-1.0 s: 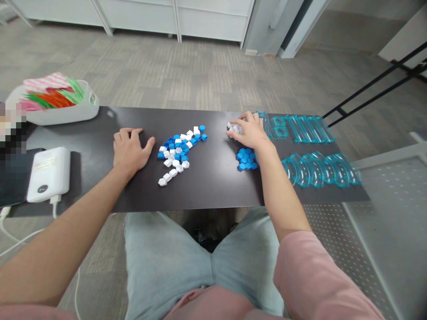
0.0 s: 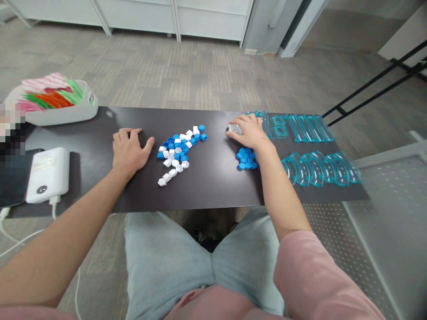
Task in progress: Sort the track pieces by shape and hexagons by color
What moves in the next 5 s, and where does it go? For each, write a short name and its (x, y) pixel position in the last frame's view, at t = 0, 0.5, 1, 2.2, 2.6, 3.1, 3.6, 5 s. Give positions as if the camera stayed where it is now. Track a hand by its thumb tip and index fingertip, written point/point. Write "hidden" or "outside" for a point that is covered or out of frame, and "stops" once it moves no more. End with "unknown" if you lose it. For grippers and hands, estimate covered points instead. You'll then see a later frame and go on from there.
blue hexagon: (204, 137) (204, 137) (206, 140) (245, 177) (244, 172) stops
right hand: (226, 132)/(227, 124) (218, 135)/(217, 126) (205, 142)/(202, 140) (246, 181)/(246, 179) (246, 178)/(245, 174) (247, 175)/(245, 172) (247, 174)/(245, 169) (183, 156)/(188, 158)

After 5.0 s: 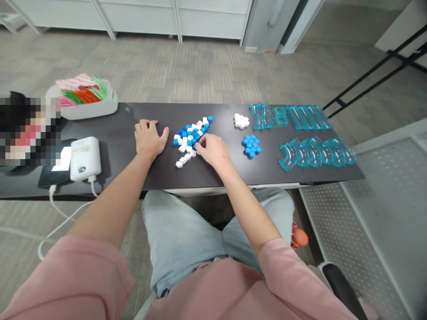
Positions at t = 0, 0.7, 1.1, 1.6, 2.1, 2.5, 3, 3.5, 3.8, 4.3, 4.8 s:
blue hexagon: (195, 145) (234, 140) (259, 158) (258, 157) stops
right hand: (195, 144)/(198, 146) (232, 144)/(234, 139) (259, 160)/(260, 157) (260, 160)/(258, 159) stops

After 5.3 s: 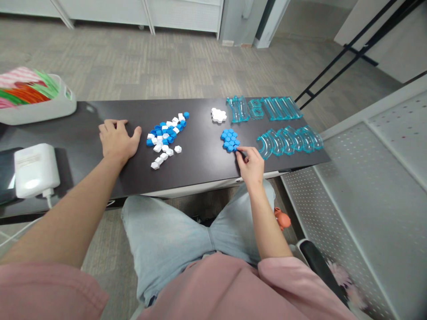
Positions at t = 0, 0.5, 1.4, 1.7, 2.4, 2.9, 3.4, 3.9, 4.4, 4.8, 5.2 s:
white hexagon: (178, 149) (178, 149) (181, 149) (195, 142) (204, 127) (205, 123) (206, 118) (206, 116) stops
right hand: (238, 151)/(235, 150) (238, 153)/(237, 146) (180, 152)/(176, 149) (193, 142)/(192, 138) (206, 128)/(205, 125) (205, 124)/(203, 121) (206, 121)/(203, 115) (207, 121)/(204, 112) (207, 120)/(204, 115) (209, 120)/(206, 116) (209, 119)/(208, 116)

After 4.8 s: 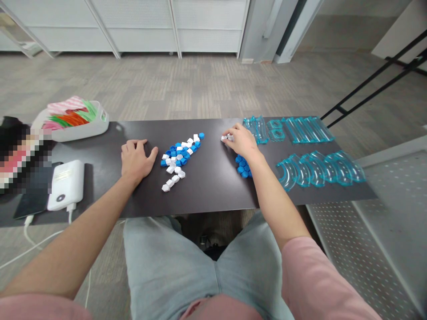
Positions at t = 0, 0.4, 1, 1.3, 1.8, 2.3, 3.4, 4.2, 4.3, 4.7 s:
white hexagon: (190, 151) (190, 151) (190, 151) (190, 151) (195, 155) (213, 148) (219, 149) (225, 142) stops
right hand: (224, 140)/(222, 136) (224, 139)/(223, 136) (216, 145)/(212, 137) (197, 157)/(189, 149) (197, 157)/(193, 154) (213, 150)/(212, 149) (219, 152)/(219, 148) (223, 144)/(222, 142) stops

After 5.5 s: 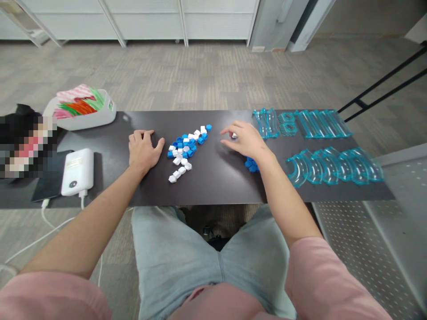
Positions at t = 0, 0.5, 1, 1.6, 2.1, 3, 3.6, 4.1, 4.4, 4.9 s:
white hexagon: (188, 166) (193, 167) (215, 143) (232, 143) (237, 143) (240, 138) (239, 137) (239, 136) (240, 136) hidden
right hand: (220, 142)/(218, 137) (194, 170)/(189, 168) (214, 145)/(209, 146) (230, 147)/(233, 144) (235, 147)/(235, 141) (240, 143)/(239, 137) (238, 140)/(240, 137) (238, 139)/(240, 137) (237, 138)/(240, 135) (189, 174)/(179, 167)

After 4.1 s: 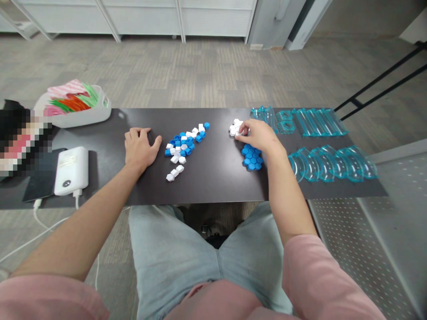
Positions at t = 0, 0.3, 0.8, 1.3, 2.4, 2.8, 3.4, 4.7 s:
white hexagon: (179, 169) (179, 169) (179, 169) (194, 161) (229, 139) (231, 139) (233, 137) (234, 137)
right hand: (236, 137)/(238, 135) (235, 137)/(239, 133) (187, 172)/(176, 165) (193, 163)/(191, 161) (228, 141)/(228, 138) (229, 141)/(229, 137) stops

